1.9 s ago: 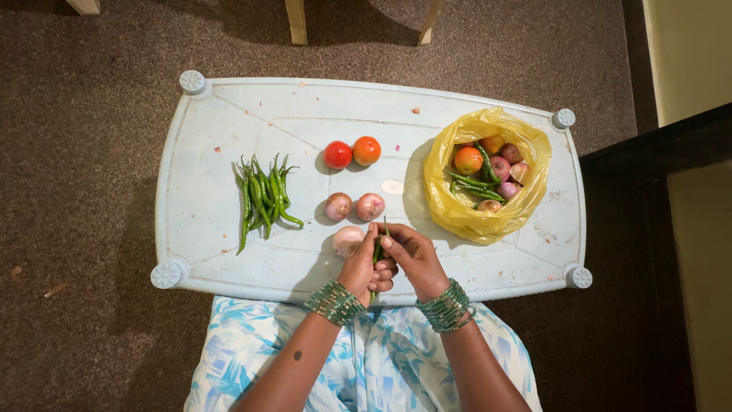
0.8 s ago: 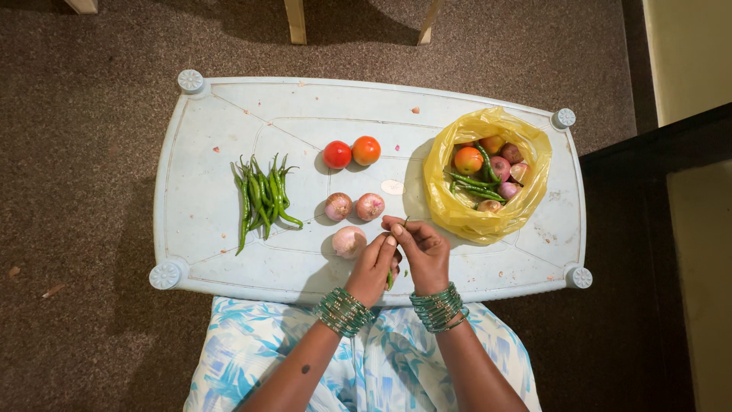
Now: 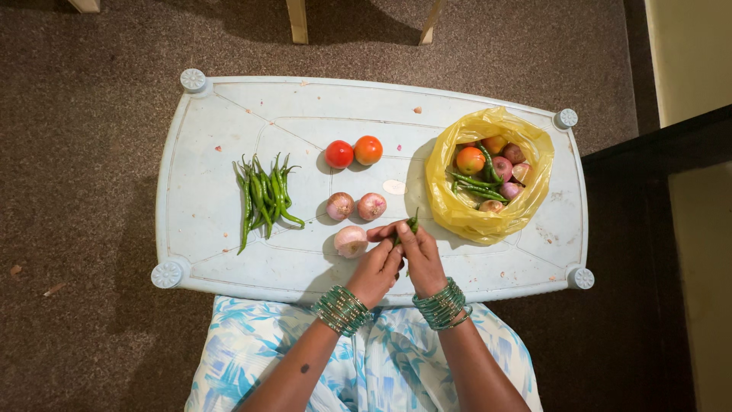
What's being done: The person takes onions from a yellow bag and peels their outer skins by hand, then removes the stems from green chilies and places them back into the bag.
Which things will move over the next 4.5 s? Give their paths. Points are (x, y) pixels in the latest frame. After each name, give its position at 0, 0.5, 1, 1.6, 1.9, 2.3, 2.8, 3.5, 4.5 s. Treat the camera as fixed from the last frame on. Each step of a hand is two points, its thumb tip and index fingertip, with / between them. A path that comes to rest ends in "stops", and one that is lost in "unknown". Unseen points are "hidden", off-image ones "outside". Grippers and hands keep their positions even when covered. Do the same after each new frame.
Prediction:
small bunch of green chilies: (404, 232) (407, 226) (408, 224) (399, 229) (383, 232) (373, 226) (334, 220) (395, 235) (398, 238)
left hand: (400, 248)/(403, 257) (398, 247)/(400, 254) (398, 248)/(399, 252) (394, 236)/(396, 218) (388, 230)/(403, 225) (374, 219)/(389, 220) (333, 202)/(348, 203) (391, 238)/(388, 207) (394, 241)/(386, 206)
right hand: (404, 223)/(385, 235) (399, 226)/(380, 239) (399, 227)/(382, 241) (397, 237)/(383, 247) (382, 246)/(380, 267) (380, 244)/(381, 270) (367, 259)/(383, 282) (398, 228)/(390, 234) (403, 228)/(383, 222)

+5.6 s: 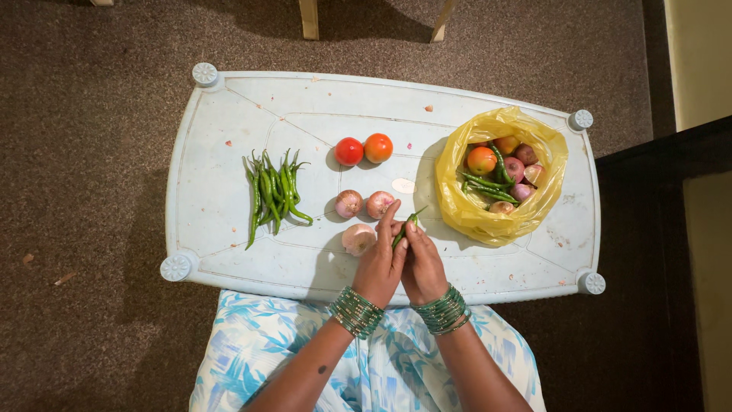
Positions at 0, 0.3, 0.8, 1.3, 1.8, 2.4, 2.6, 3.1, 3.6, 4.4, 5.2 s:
small bunch of green chilies: (403, 232) (418, 232) (424, 225) (441, 217) (388, 224) (374, 215) (369, 214) (329, 199) (293, 193) (284, 186) hidden
left hand: (407, 238)/(395, 201) (413, 244)/(409, 222) (415, 245)/(408, 246) (414, 246)/(409, 252) (392, 227)/(404, 233) (375, 213)/(391, 217) (368, 211)/(386, 218) (328, 194)/(348, 195) (305, 192)/(317, 185) (280, 186)/(265, 173) (348, 205)/(344, 180)
right hand: (413, 228)/(396, 235) (437, 219)/(421, 226) (430, 218)/(415, 228) (448, 214)/(432, 223) (388, 243)/(378, 253) (385, 244)/(381, 269) (387, 242)/(383, 269) (386, 246)/(382, 263) (302, 214)/(312, 191) (280, 204)/(284, 189) (453, 191)/(454, 179)

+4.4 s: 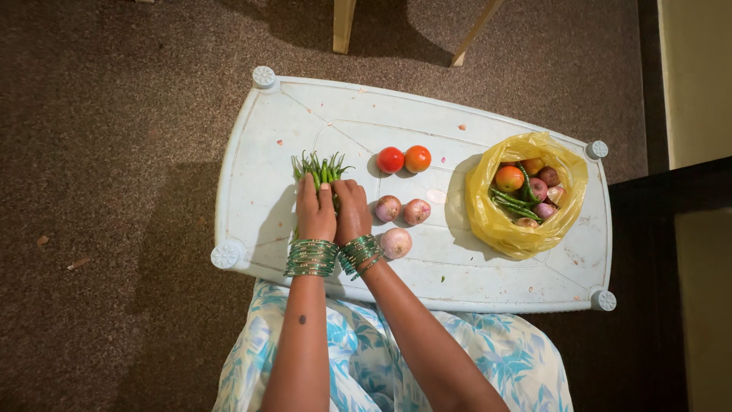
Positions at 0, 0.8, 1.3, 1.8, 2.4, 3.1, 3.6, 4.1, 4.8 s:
small bunch of long green chilies: (514, 204) (514, 204) (514, 204) (515, 203) (546, 194) (437, 236) (425, 271) (439, 259) (439, 251)
left hand: (324, 185)/(308, 173) (393, 206)/(389, 183) (514, 199)/(516, 200) (492, 189)/(494, 197) (545, 192)/(543, 177) (436, 212)/(436, 206) (425, 256)/(426, 242) (437, 240)/(446, 234) (433, 237)/(450, 237)
right hand: (327, 201)/(332, 188) (487, 201)/(489, 190) (525, 202)/(524, 192) (515, 212)/(517, 195) (547, 192)/(553, 178) (439, 241)/(430, 240) (431, 266)/(419, 255) (443, 248)/(425, 252) (444, 240)/(432, 265)

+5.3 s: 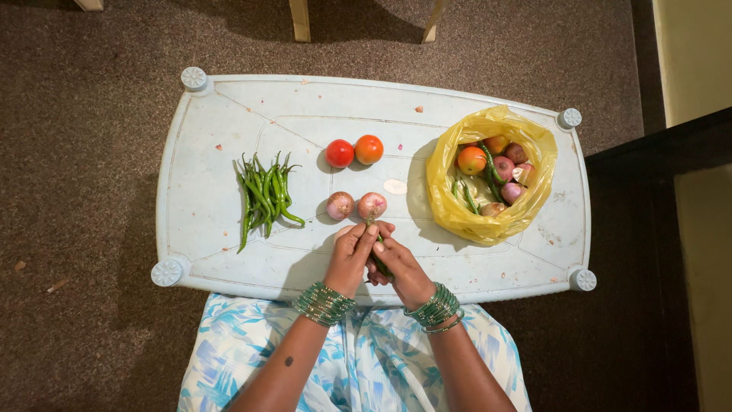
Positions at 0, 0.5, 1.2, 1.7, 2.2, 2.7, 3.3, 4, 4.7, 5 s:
small bunch of long green chilies: (377, 252) (379, 252) (365, 238) (358, 241) (356, 235) (375, 246) (375, 253) (376, 248) stops
left hand: (374, 225)/(388, 235) (372, 225)/(392, 234) (358, 216)/(374, 223) (347, 215)/(361, 222) (343, 216)/(362, 224) (371, 228)/(386, 223) (383, 228)/(394, 223) (383, 228)/(393, 223) (382, 228)/(390, 219) (380, 227)/(392, 217)
right hand: (382, 243)/(368, 250) (382, 240)/(374, 263) (378, 254)/(368, 266) (373, 252)/(365, 279) (393, 237)/(393, 243) (373, 245)/(380, 235) (384, 239)/(373, 242) (398, 230)/(388, 231) (385, 237)/(371, 231) (386, 235)/(372, 237)

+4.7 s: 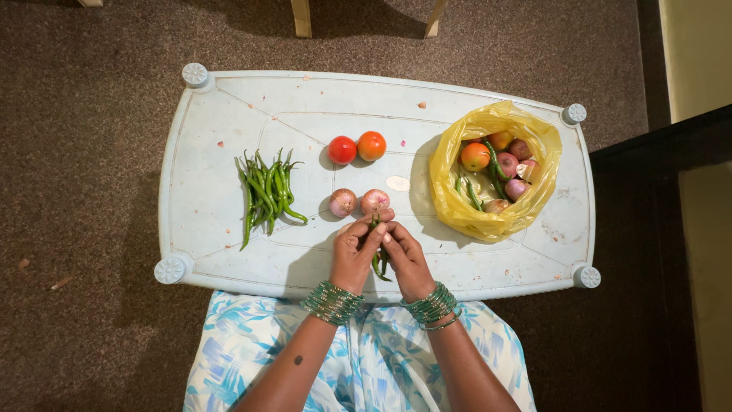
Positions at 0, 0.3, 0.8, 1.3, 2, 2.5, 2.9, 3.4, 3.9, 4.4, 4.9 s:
small bunch of long green chilies: (379, 251) (381, 247) (392, 244) (389, 256) (386, 255) (373, 230) (384, 233) (368, 223) (382, 226) (397, 238) (400, 241)
left hand: (384, 225)/(392, 217) (382, 225)/(393, 215) (386, 235)/(400, 211) (386, 229)/(396, 226) (383, 228)/(392, 219) (380, 224)/(385, 214) (390, 234)/(394, 218) (367, 219)/(372, 198) (378, 233)/(380, 207) (395, 246)/(397, 237) (405, 250)/(403, 261)
right hand: (386, 235)/(373, 228) (388, 233)/(374, 235) (398, 227)/(385, 240) (393, 234)/(375, 226) (387, 238)/(378, 253) (380, 243)/(375, 264) (386, 245)/(381, 259) (375, 247)/(382, 268) (379, 239)/(386, 216) (397, 230)/(401, 229) (413, 221)/(396, 228)

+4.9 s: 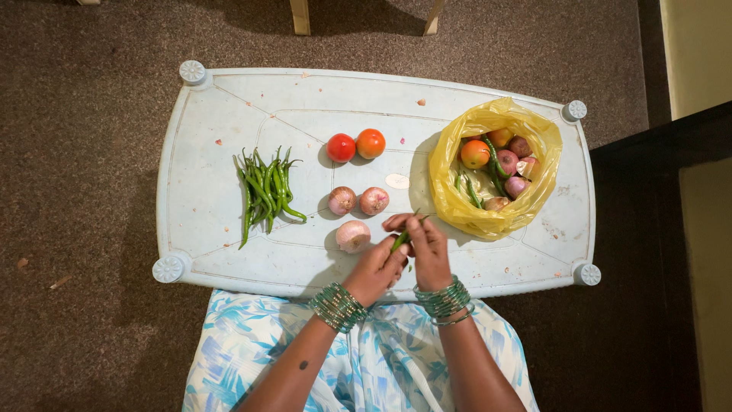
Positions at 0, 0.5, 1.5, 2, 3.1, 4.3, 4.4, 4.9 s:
small bunch of long green chilies: (400, 239) (402, 230) (409, 220) (423, 214) (388, 252) (362, 232) (356, 225) (371, 238)
left hand: (406, 248)/(403, 259) (400, 245)/(401, 257) (396, 239)/(398, 253) (397, 259)/(387, 261) (390, 228)/(406, 221) (348, 202)/(359, 203) (338, 198)/(352, 196) (360, 211)/(368, 212)
right hand: (414, 219)/(396, 226) (409, 221)/(390, 229) (399, 229)/(380, 236) (412, 220)/(401, 235) (390, 236)/(379, 247) (385, 244)/(391, 269) (393, 242)/(398, 266) (367, 246)/(372, 221)

